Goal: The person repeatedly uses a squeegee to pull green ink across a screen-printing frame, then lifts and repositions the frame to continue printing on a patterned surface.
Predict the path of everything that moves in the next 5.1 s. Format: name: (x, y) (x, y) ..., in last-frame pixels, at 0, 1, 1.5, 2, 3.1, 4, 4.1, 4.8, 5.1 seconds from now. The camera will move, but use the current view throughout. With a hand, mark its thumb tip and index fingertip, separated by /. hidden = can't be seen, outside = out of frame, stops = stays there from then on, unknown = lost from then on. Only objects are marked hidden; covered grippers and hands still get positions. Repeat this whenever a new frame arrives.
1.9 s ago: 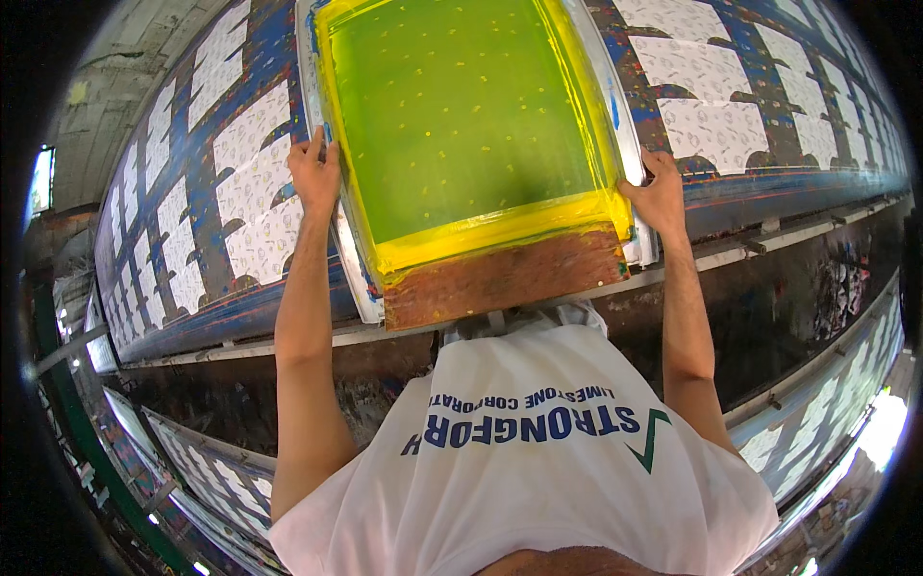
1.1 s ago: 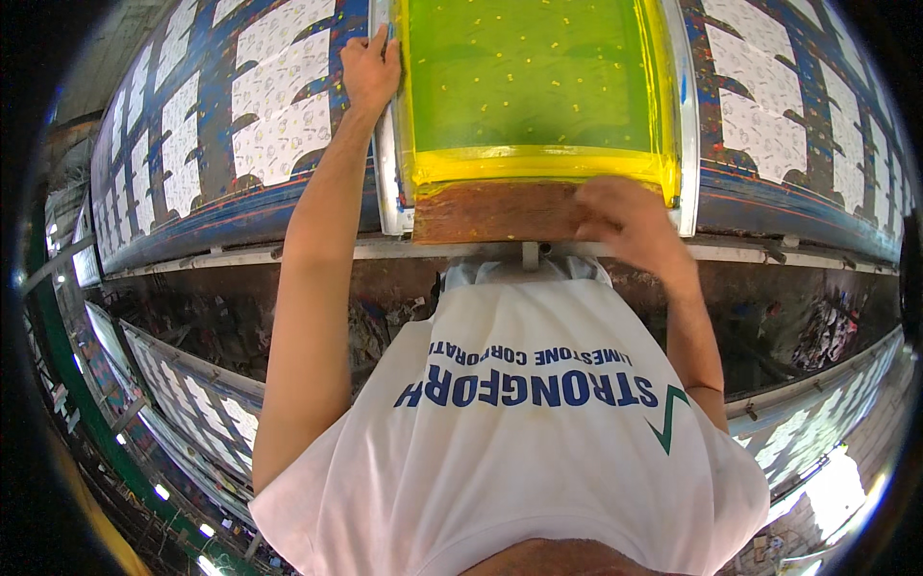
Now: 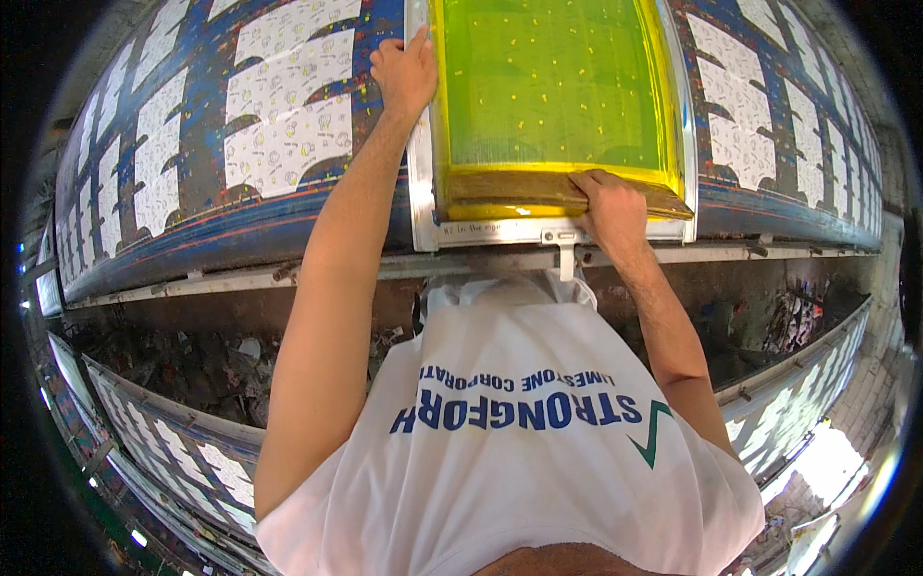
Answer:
screen-printing frame with green mesh: (551, 79) (538, 65) (541, 81) (550, 76) (565, 66) (583, 59) (589, 59) (730, 110) (730, 112)
wooden squeegee: (567, 194) outside (552, 1) (569, 196) (556, 230) (574, 242) (582, 241) (728, 232) (725, 233)
left hand: (429, 47)/(422, 31) (406, 64)/(405, 44) (406, 58)/(407, 40) (416, 47)/(412, 31) (399, 57)/(385, 39) (401, 59)/(387, 41) (407, 54)/(392, 37) (637, 60)/(629, 40) (636, 66)/(626, 45)
right hand: (586, 207)/(576, 179) outside (559, 4)/outside (582, 203)/(569, 183) (677, 185)/(688, 162) (689, 179)/(702, 149) (696, 177)/(710, 148) (775, 195)/(782, 174) (772, 197)/(778, 176)

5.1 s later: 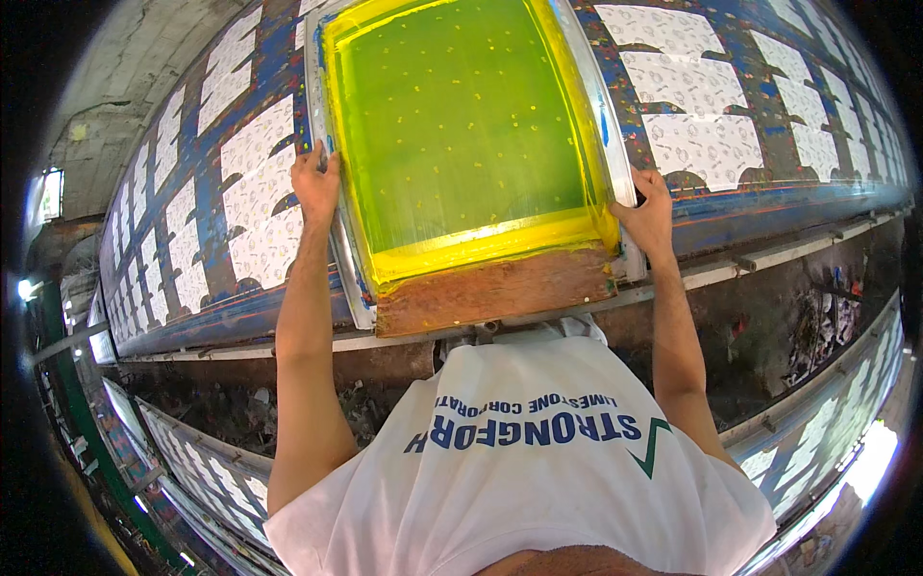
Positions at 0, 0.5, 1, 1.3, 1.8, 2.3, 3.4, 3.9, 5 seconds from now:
wooden squeegee: (496, 292) (487, 291) (491, 273) (487, 249) (445, 46) outside (485, 253) (489, 283) (493, 297)
left hand: (334, 156)/(320, 143) (342, 154)/(328, 142) (350, 146)/(338, 135) (346, 145)/(342, 136) (342, 153)/(337, 142) (340, 156)/(333, 144) (351, 142)/(341, 129) (350, 147)/(336, 131) (337, 161)/(325, 146)
right hand: (617, 204)/(623, 166) (572, 255)/(571, 216) (515, 286)/(488, 261) (509, 255)/(483, 230) (448, 52)/(445, 42) outside (504, 258)/(488, 244) (516, 297)/(486, 266) (614, 209)/(625, 173)

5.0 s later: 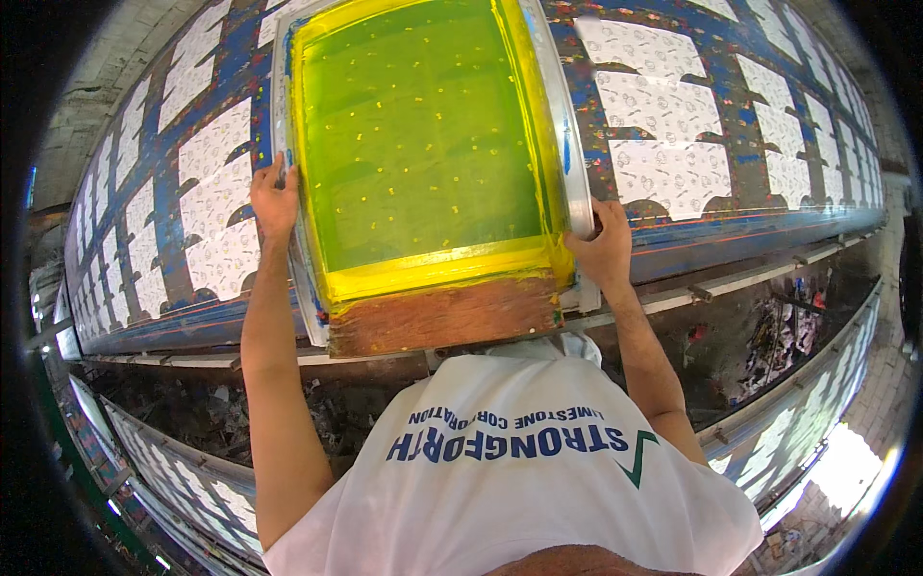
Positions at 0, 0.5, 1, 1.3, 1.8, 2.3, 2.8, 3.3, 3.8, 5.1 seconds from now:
screen-printing frame with green mesh: (421, 137) (485, 105) (648, 117) (661, 120) (657, 126) (638, 139) (649, 131) (646, 129) (636, 125) (647, 130)
wooden squeegee: (444, 318) (486, 303) (663, 271) (674, 272) (668, 273) (678, 272) (683, 260) (652, 117) (624, 7) (682, 242)
left hand: (292, 170)/(281, 154) (308, 125)/(297, 108) (498, 97)/(487, 77) (522, 105)/(511, 85) (521, 110)/(506, 91) (538, 107)/(520, 87) (536, 96)/(527, 82) (534, 105)/(531, 90) (525, 113)/(524, 96) (542, 97)/(526, 81)
right hand: (571, 234)/(585, 198) (628, 218)/(648, 185) (738, 204)/(747, 180) (742, 207)/(747, 186) (737, 212)/(745, 189) (727, 264)/(731, 235) (700, 269)/(689, 243) (666, 128)/(659, 115) (620, 2)/outside (698, 247)/(688, 233)

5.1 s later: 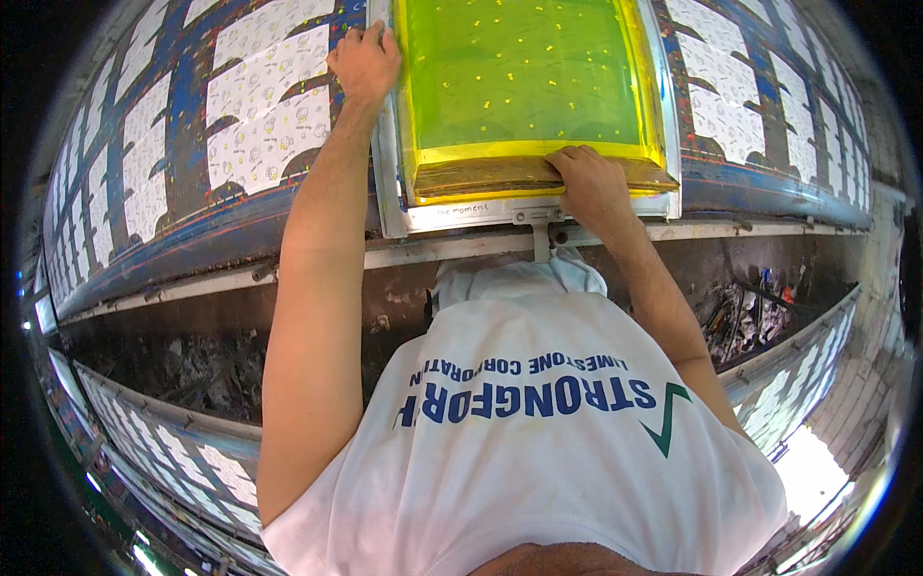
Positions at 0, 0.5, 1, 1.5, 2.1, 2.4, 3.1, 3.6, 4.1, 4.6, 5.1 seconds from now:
screen-printing frame with green mesh: (522, 58) (522, 61) (504, 61) (527, 51) (555, 29) (647, 49) (712, 85) (710, 89) (694, 90) stops
wooden squeegee: (547, 174) (546, 195) (560, 207) (534, 218) (553, 215) (655, 199) (720, 214) (713, 211) (736, 207) (728, 183) (700, 25)
left hand: (390, 34)/(379, 23) (390, 40)/(371, 23) (372, 45)/(356, 30) (368, 49)/(358, 32) (371, 36)/(360, 19) (483, 10)/outside (609, 41)/(602, 19) (613, 46)/(602, 27) (624, 40)/(611, 23) (627, 40)/(619, 27) (622, 47)/(618, 34)
right hand: (569, 180)/(555, 164) (567, 206)/(551, 181) (619, 214)/(611, 176) (643, 152)/(660, 128) (677, 145)/(694, 115) (736, 150)/(744, 126) (763, 172)/(771, 152) (763, 170)/(772, 154) (747, 223)/(744, 199) (736, 191)/(733, 169) (704, 33)/(699, 24)

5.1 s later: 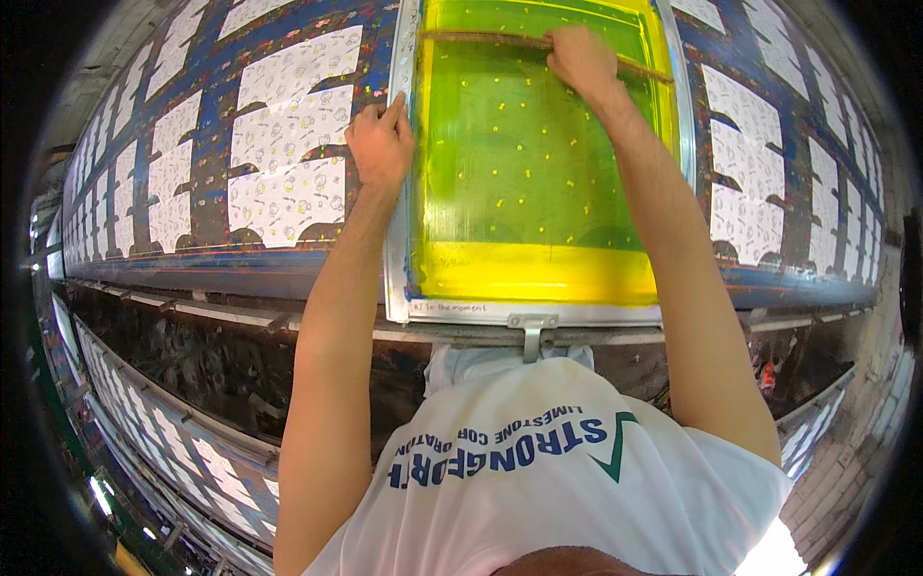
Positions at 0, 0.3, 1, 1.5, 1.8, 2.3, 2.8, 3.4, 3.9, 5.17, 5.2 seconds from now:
screen-printing frame with green mesh: (539, 141) (536, 138) (538, 147) (546, 149) (549, 138) (543, 137) (558, 131) (557, 132) (629, 125) (737, 182) (738, 183)
wooden squeegee: (554, 46) (545, 7) (553, 73) (550, 273) (557, 262) (551, 309) (538, 306) (541, 310) (598, 305) (721, 309) (722, 310)
left hand: (404, 114)/(403, 98) (396, 119)/(397, 100) (396, 113)/(398, 98) (409, 100)/(405, 86) (419, 103)/(405, 82) (406, 108)/(394, 86) (392, 111)/(383, 93) (396, 113)/(385, 95) (436, 87)/(423, 65) (650, 135)/(640, 113) (650, 135)/(639, 113)
right hand: (559, 55)/(555, 44) (547, 8)/(554, 4) (563, 79)/(563, 70) (574, 280)/(559, 258) (577, 277)/(569, 262) (572, 342)/(556, 304) (663, 269)/(682, 240) (663, 265)/(677, 239) (716, 264)/(733, 236) (776, 270)/(785, 256) (777, 270)/(787, 256)

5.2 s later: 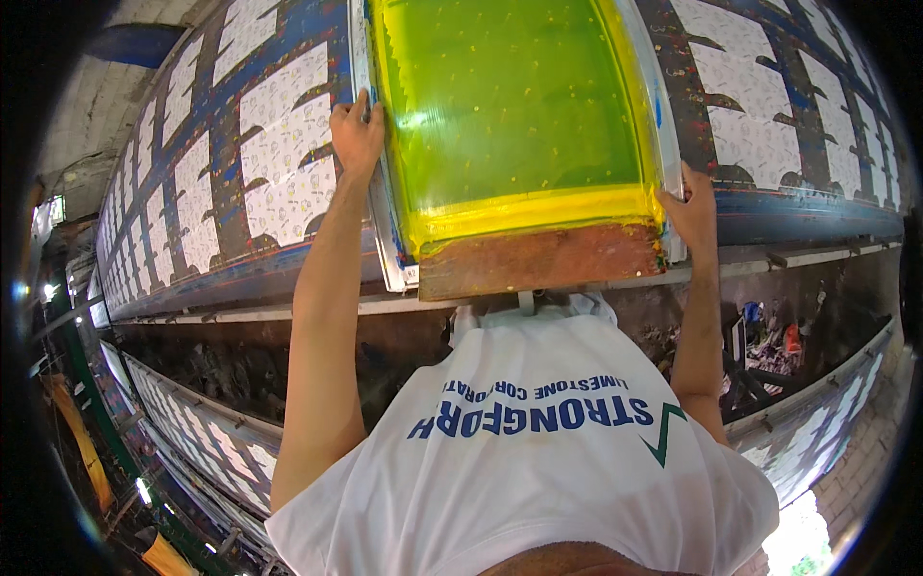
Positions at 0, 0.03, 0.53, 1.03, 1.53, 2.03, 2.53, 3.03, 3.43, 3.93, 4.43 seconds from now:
wooden squeegee: (542, 259) (544, 259) (541, 248) (532, 180) outside outside (516, 76) (537, 207) (541, 248) (554, 254) (535, 261)
left hand: (379, 105)/(363, 92) (380, 105)/(364, 92) (387, 96)/(376, 81) (386, 93)/(382, 83) (378, 105)/(373, 93) (374, 108)/(371, 95) (377, 98)/(373, 87) (381, 90)/(376, 78) (383, 97)/(369, 82) (368, 106)/(355, 92) (365, 112)/(355, 97)
right hand: (662, 190)/(681, 166) (662, 188)/(683, 165) (574, 270)/(543, 238) (553, 197)/(536, 162) outside outside (536, 80)/(526, 74) (563, 219)/(541, 196) (557, 264)/(540, 232) (620, 224)/(622, 185) (650, 183)/(672, 150)

